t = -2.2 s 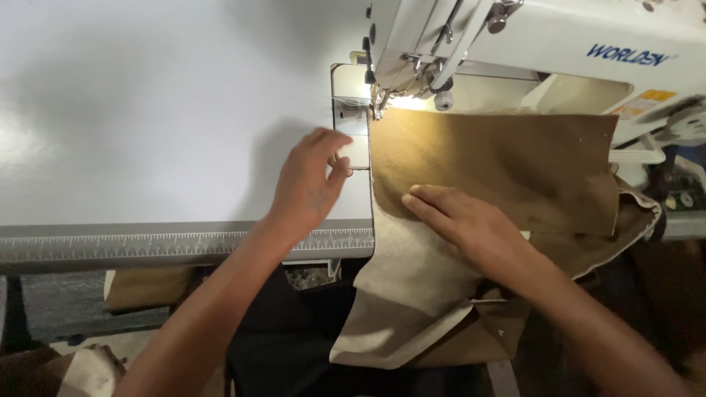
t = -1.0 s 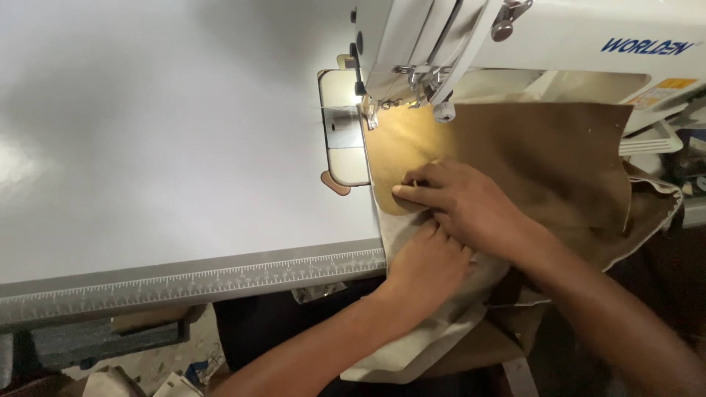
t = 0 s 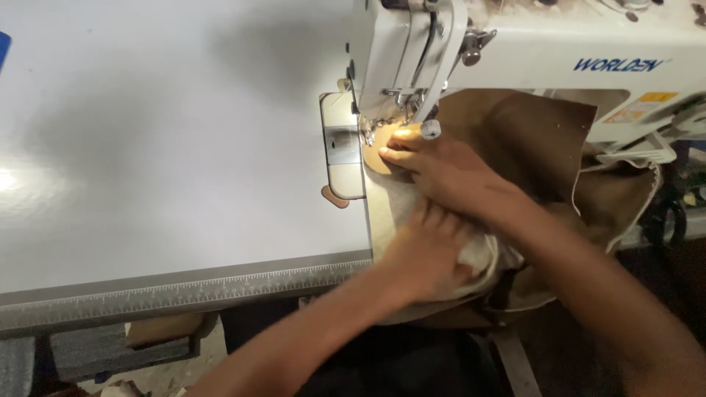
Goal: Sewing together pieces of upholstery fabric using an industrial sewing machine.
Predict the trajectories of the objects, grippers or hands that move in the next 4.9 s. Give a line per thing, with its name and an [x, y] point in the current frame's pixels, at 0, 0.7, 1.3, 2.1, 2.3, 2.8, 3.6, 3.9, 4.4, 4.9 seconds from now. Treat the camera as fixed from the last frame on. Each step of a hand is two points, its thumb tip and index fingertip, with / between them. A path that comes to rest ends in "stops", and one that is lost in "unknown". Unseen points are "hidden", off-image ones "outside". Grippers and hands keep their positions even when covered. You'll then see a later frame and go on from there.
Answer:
left hand: [473, 264]/[463, 222] [497, 261]/[472, 224] [485, 236]/[474, 221] [476, 262]/[477, 245] [477, 265]/[478, 241] [471, 243]/[466, 220] [473, 268]/[473, 227] [469, 267]/[470, 242] [471, 260]/[472, 232] [462, 231]/[464, 207]
right hand: [418, 172]/[384, 155] [422, 188]/[391, 170] [399, 185]/[381, 167] [417, 197]/[388, 176] [411, 205]/[382, 177] [392, 186]/[380, 171] [432, 198]/[411, 167] [399, 230]/[380, 203] [400, 220]/[381, 201] [396, 184]/[379, 168]

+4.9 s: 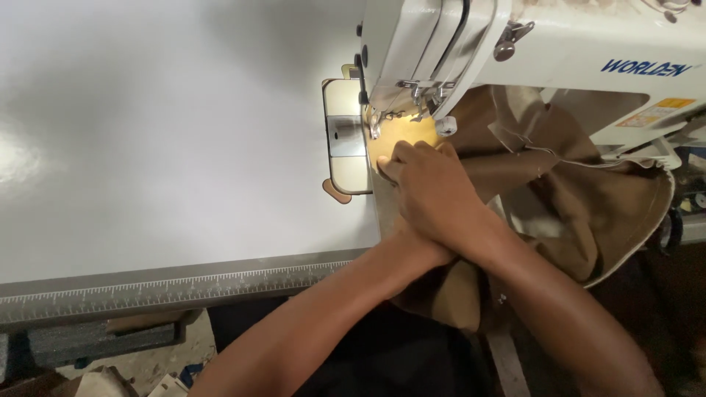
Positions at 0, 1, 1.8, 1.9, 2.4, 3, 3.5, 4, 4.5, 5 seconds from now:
brown and beige upholstery fabric: [513, 198] [536, 229] [506, 210] [509, 208] [501, 206] [511, 203] [514, 202] [502, 199] [501, 195] [497, 190]
left hand: [465, 234]/[467, 209] [495, 228]/[485, 200] [446, 300]/[451, 278] [434, 294]/[442, 273] [440, 298]/[441, 293] [445, 295]/[444, 290] [467, 264]/[452, 258] [454, 224]/[439, 217] [446, 261]/[444, 244] [453, 250]/[445, 232]
right hand: [401, 186]/[384, 168] [642, 324]/[639, 274] [435, 250]/[409, 209] [436, 242]/[408, 210] [419, 263]/[395, 236] [421, 253]/[398, 234] [413, 225]/[397, 206] [401, 179]/[384, 167] [420, 202]/[388, 180] [426, 194]/[390, 177]

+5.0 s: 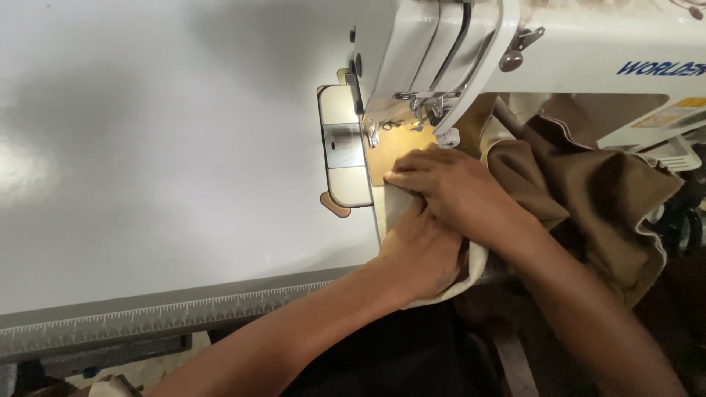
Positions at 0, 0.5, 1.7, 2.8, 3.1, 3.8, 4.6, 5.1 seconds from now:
brown and beige upholstery fabric: [507, 187] [505, 181] [516, 191] [495, 172] [506, 181] [501, 184] [499, 178] [497, 183]
left hand: [460, 251]/[451, 231] [462, 224]/[447, 213] [493, 239]/[483, 194] [479, 259]/[471, 211] [477, 265]/[469, 244] [477, 261]/[487, 233] [461, 250]/[469, 225] [455, 244]/[461, 215]
right hand: [431, 193]/[393, 175] [436, 173]/[388, 152] [533, 279]/[539, 244] [419, 161]/[395, 147] [413, 199]/[395, 170] [392, 183]/[368, 147] [378, 185]/[361, 158] [407, 187]/[378, 156]

